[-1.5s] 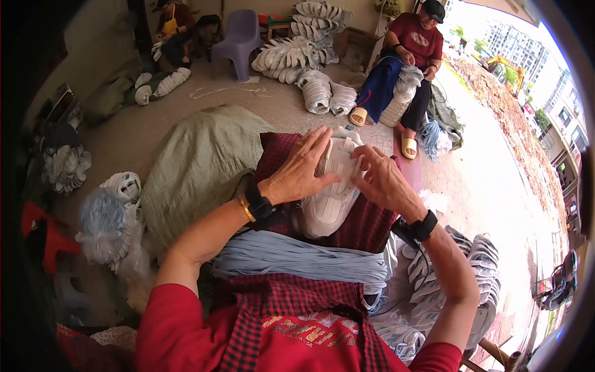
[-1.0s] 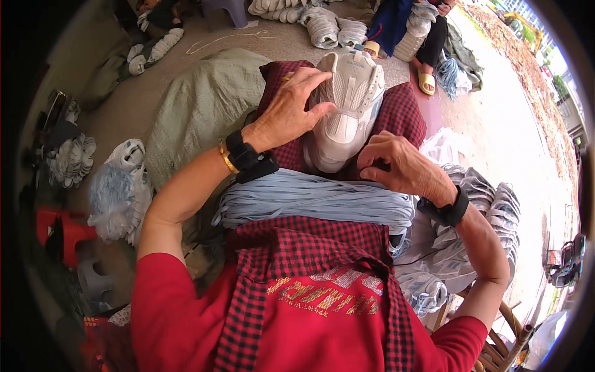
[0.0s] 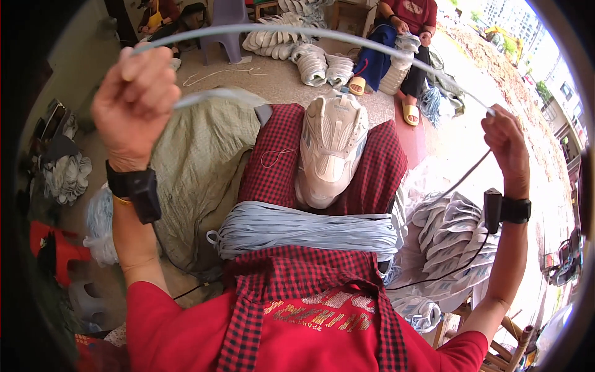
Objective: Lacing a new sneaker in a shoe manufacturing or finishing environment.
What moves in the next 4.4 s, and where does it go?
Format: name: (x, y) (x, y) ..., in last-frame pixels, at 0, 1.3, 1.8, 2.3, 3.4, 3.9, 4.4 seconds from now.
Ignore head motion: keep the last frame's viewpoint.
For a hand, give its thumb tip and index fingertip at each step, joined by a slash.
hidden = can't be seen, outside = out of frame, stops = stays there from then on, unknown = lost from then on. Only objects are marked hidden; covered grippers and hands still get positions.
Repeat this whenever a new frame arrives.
light blue shoelace: (311, 32) (340, 146) (342, 152) (342, 151) (328, 149) (329, 148) (268, 145)
left hand: (124, 48)/(122, 83) (331, 147)/(326, 155) (329, 148)/(328, 145) (332, 148)/(330, 145) (323, 150)/(320, 146) (324, 148)/(324, 144) (150, 56)/(142, 59)
right hand: (497, 113)/(491, 123) (345, 149)/(345, 152) (353, 150)/(355, 148) (351, 150)/(352, 148) (343, 155)/(345, 152) (336, 154)/(342, 151) (357, 158)/(356, 154)

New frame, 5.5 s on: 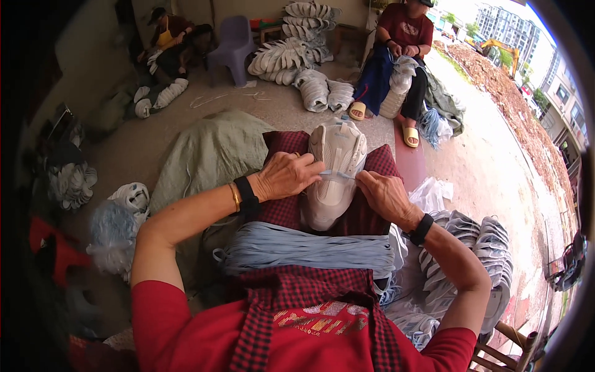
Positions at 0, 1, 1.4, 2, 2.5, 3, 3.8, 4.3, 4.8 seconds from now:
light blue shoelace: (338, 174) (359, 185) (366, 251) (330, 173) (332, 172) (329, 176) (350, 197) (346, 196) (349, 191)
left hand: (316, 179)/(314, 171) (60, 180)/(57, 167) (36, 184)/(34, 177) (316, 146)/(316, 143) (311, 168)/(309, 167) (316, 175)/(312, 172) (315, 170)/(327, 157) (309, 169)/(317, 165) (314, 168)/(319, 163)
right hand: (361, 186)/(362, 178) (560, 256)/(558, 258) (567, 271)/(571, 267) (352, 171)/(354, 171) (357, 179)/(361, 178) (352, 178)/(354, 178) (348, 176)/(340, 164) (349, 183)/(339, 172) (353, 176)/(351, 168)

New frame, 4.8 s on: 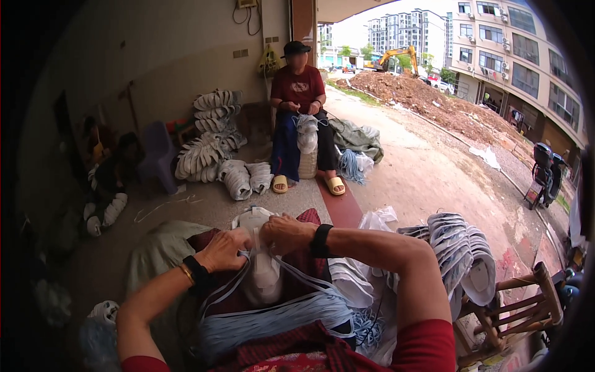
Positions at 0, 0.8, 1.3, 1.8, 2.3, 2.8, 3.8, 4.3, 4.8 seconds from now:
light blue shoelace: (282, 264) (284, 275) (284, 277) (277, 263) (280, 265) (277, 265) (282, 271) (263, 242) (252, 253)
left hand: (244, 257)/(247, 251) (245, 256)/(241, 256) (251, 248)/(248, 245) (250, 230)/(259, 226) (251, 233)/(258, 227) (252, 238)/(264, 233) (264, 238)/(272, 245) unknown
right hand: (280, 250)/(277, 245) (263, 250)/(268, 247) (254, 235)/(259, 234) (273, 227)/(271, 229) (273, 227)/(272, 229) (278, 230)/(278, 233) (266, 241)/(257, 234) (272, 229)/(267, 226) (245, 204)/(247, 214)

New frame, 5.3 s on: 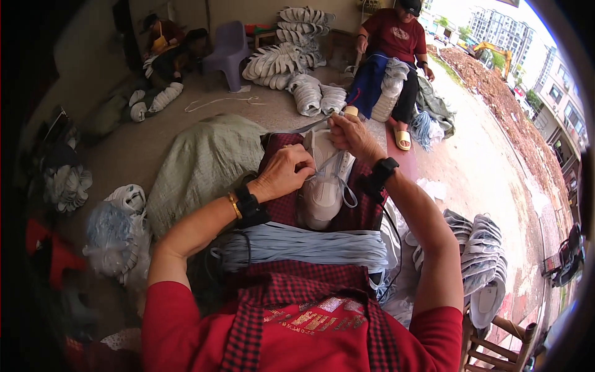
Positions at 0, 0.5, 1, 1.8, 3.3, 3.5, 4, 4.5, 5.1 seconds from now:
light blue shoelace: (329, 169) (330, 170) (323, 175) (319, 172) (340, 168) (344, 163) (326, 172) (330, 169) (333, 146)
left hand: (311, 173)/(311, 163) (306, 174)/(303, 168) (305, 176)/(302, 174) (300, 177)/(298, 178) (337, 196)/(338, 187) (340, 177)/(344, 171) (303, 166)/(302, 162) (312, 177)/(306, 174) (325, 199)/(328, 189)
right hand: (333, 122)/(333, 130) (330, 125)/(328, 129) (318, 138)/(320, 131) (314, 132)/(314, 124) (329, 142)/(324, 130) (326, 138)/(321, 126) (325, 130)/(324, 135) (328, 127)/(328, 135) (325, 57)/(321, 50)

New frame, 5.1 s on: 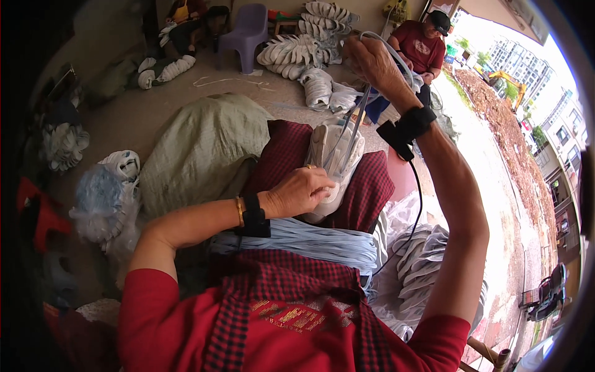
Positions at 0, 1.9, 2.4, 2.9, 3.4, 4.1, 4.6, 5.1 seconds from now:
light blue shoelace: (346, 144) (379, 132) (362, 155) (334, 172) stops
left hand: (327, 195)/(332, 186) (319, 153)/(318, 149) (295, 105)/(300, 116) (202, 98)/(208, 99) (316, 156)/(309, 153) (319, 151)/(314, 150) (313, 154)/(307, 154) (294, 153)/(291, 149)
right hand: (356, 56)/(354, 47) (425, 9)/(416, 16) (519, 47)/(518, 55) (447, 181)/(442, 185) (359, 176)/(361, 172) (368, 177)/(370, 175) (385, 175)/(387, 171) (414, 184)/(414, 183)

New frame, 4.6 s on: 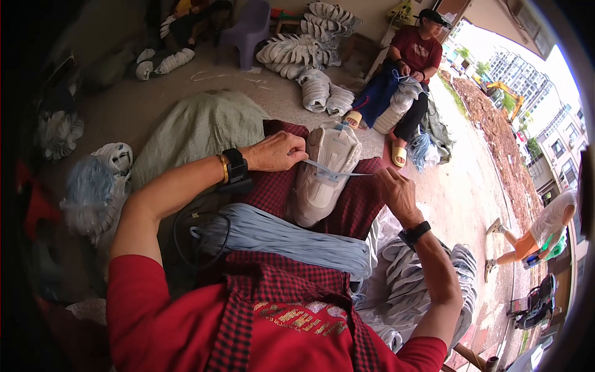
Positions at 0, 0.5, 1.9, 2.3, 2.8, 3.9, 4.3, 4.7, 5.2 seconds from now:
light blue shoelace: (329, 173) (328, 173) (324, 179) (325, 178) (325, 180) (320, 190) (321, 193) (320, 196) (322, 180)
white sneaker upper: (324, 174) (324, 174) (324, 174) (324, 173) (325, 176) (311, 171) (314, 173) (312, 171) (319, 177)
left hand: (304, 156)/(298, 156) (286, 155)/(283, 151) (296, 136)/(298, 134) (310, 165)/(309, 163) (307, 165)/(306, 162) (293, 157)/(304, 158) (307, 156)/(300, 156) (302, 160)/(300, 152) (329, 126)/(327, 129)
right hand: (377, 179)/(378, 175) (405, 189)/(405, 187) (352, 178)/(352, 178) (348, 176)/(351, 176) (343, 177)/(350, 176) (321, 175)/(319, 166) (326, 174)/(325, 166) (317, 156)/(329, 159) (338, 143)/(330, 151)

